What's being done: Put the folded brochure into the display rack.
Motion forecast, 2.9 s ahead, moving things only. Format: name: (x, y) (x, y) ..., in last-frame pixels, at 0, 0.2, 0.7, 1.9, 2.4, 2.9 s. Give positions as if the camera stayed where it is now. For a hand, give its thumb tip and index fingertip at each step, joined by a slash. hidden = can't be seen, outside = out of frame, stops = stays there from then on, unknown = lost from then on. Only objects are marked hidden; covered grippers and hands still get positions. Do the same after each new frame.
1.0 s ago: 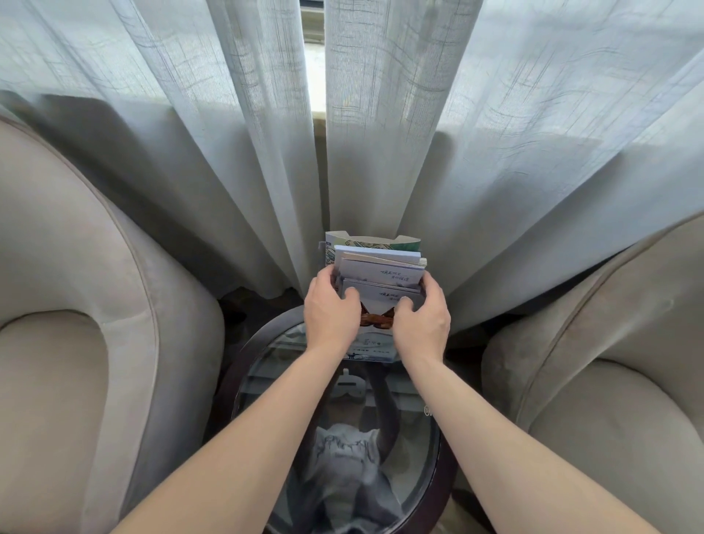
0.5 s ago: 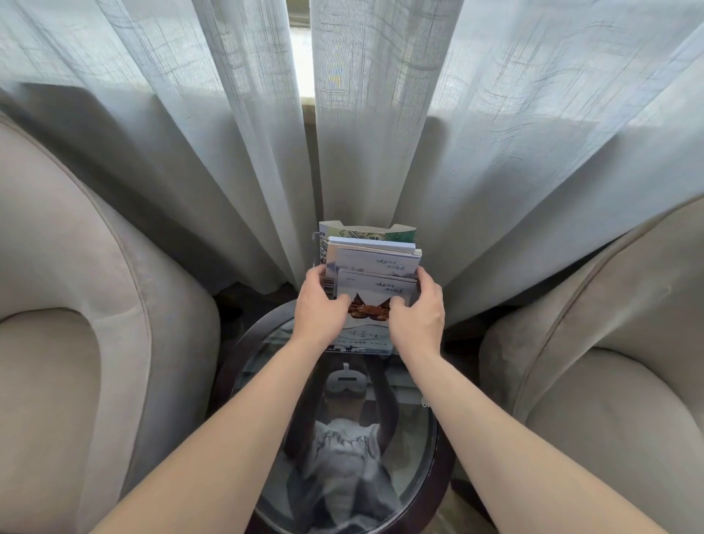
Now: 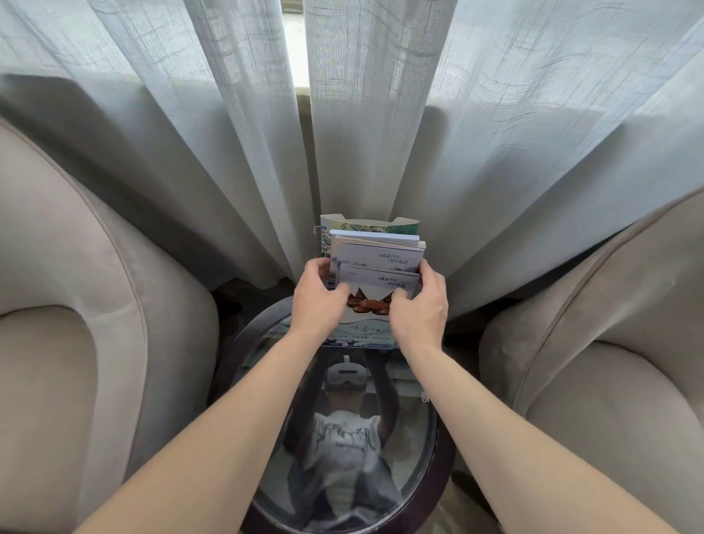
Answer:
left hand: (348, 283)/(332, 262) (344, 286)/(328, 268) (353, 286)/(339, 272) (355, 294)/(345, 273) (355, 296)/(344, 278) (351, 304)/(343, 284)
right hand: (403, 288)/(421, 260) (399, 290)/(421, 264) (404, 285)/(418, 258) (401, 290)/(420, 261) (399, 295)/(419, 264) (396, 301)/(413, 274)

